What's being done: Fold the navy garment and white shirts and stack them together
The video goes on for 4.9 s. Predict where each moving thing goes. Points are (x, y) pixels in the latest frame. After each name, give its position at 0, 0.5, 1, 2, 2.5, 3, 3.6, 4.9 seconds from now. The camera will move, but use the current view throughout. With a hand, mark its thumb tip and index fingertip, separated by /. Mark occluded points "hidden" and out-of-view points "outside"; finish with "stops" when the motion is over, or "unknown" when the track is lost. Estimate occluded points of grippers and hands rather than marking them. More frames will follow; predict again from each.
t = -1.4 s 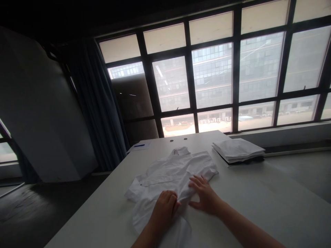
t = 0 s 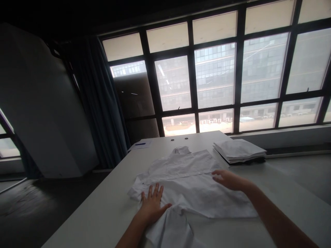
white long-sleeved shirt: (182, 189) (181, 185) (182, 182) (185, 188) (187, 188) stops
left hand: (170, 203)/(163, 187) (158, 191)/(156, 183) (168, 198)/(162, 185) (161, 223)/(162, 203) (187, 204)/(185, 189) (161, 195)/(159, 184) stops
right hand: (214, 178)/(212, 175) (209, 182)/(209, 176) (198, 186)/(200, 175) (213, 201)/(213, 187) (187, 200)/(184, 188) (225, 181)/(225, 173) (219, 168)/(220, 168) (223, 167)/(220, 167)

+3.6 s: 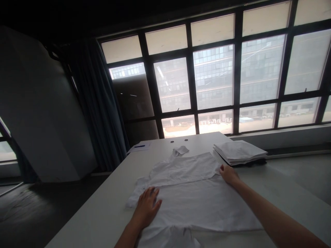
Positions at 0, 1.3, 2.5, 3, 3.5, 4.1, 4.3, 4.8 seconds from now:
white long-sleeved shirt: (189, 192) (189, 192) (186, 192) (184, 184) (183, 181) stops
left hand: (160, 200)/(158, 190) (159, 200)/(158, 190) (169, 211)/(166, 194) (166, 195)/(162, 183) (177, 201)/(173, 204) (196, 234)/(200, 231) (182, 207)/(186, 201) (163, 180)/(159, 187)
right hand: (220, 170)/(221, 170) (224, 169)/(221, 169) (219, 197)/(217, 185) (207, 190)/(207, 179) (211, 183)/(208, 178) (202, 225)/(204, 219) (200, 225)/(189, 211) (218, 194)/(217, 192)

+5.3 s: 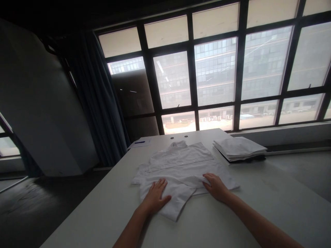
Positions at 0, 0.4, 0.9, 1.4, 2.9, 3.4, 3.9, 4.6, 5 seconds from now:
white long-sleeved shirt: (183, 175) (184, 181) (187, 194) (185, 197) (187, 194) (188, 194) (188, 197) (189, 202) (190, 202)
left hand: (171, 196)/(168, 182) (170, 215)/(169, 194) (160, 234)/(163, 218) (146, 227)/(145, 215) (197, 242)/(190, 238) outside unknown
right hand: (204, 183)/(201, 178) (213, 200)/(209, 188) (209, 216)/(206, 214) (195, 162)/(199, 160) (211, 148)/(213, 147) (210, 167)/(206, 160) (210, 170)/(208, 164) outside/(187, 236) (190, 237)/(181, 229)

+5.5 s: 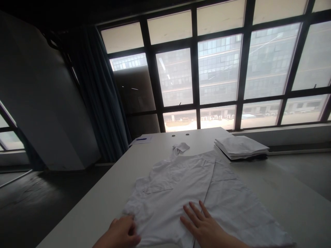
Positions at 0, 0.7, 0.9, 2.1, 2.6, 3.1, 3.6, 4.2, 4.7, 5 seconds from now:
white long-sleeved shirt: (191, 198) (191, 198) (191, 198) (189, 197) (191, 200) (198, 209) (197, 205) stops
left hand: (135, 239)/(132, 237) (173, 242)/(179, 218) (174, 246)/(180, 217) (185, 241)/(189, 213) outside/(160, 219) (146, 237)/(150, 229) (174, 162)/(172, 161) (175, 172)/(177, 170) (176, 172)/(175, 166) (174, 161)/(174, 164)
right hand: (192, 237)/(181, 220) outside unknown

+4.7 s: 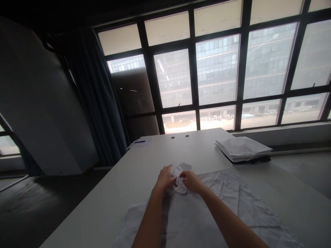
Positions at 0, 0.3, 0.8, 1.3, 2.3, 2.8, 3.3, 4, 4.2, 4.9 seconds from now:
left hand: (176, 178)/(175, 171) (174, 165)/(174, 169) (185, 170)/(178, 152) (171, 176)/(171, 177) (161, 178)/(159, 177) (156, 186)/(154, 186) (151, 187)/(150, 188) (149, 187)/(147, 189) (148, 186)/(147, 188) (166, 219)/(163, 209)
right hand: (185, 181)/(180, 177) (183, 177)/(180, 172) (193, 155)/(189, 150) (216, 150)/(213, 143) (233, 135)/(235, 139) unknown

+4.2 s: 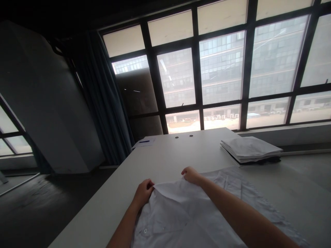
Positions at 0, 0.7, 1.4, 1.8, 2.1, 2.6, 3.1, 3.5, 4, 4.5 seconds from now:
white long-sleeved shirt: (204, 212) (203, 210) (199, 202) (198, 200) (200, 201) (199, 201) (199, 201) (210, 215) stops
left hand: (155, 186)/(154, 188) (174, 219)/(171, 210) (171, 194)/(169, 182) (171, 195)/(171, 182) (181, 203)/(182, 190) (181, 204)/(181, 187) (184, 208)/(183, 189) (183, 229)/(187, 221) (158, 192)/(156, 198) (154, 191)/(154, 191)
right hand: (180, 175)/(181, 172) (236, 198)/(245, 204) (234, 193)/(234, 191) (232, 191)/(234, 194) (233, 185)/(234, 188) (245, 209)/(244, 205) (224, 214)/(215, 194) (245, 233)/(252, 236) (189, 181)/(190, 180) (186, 180)/(183, 179)

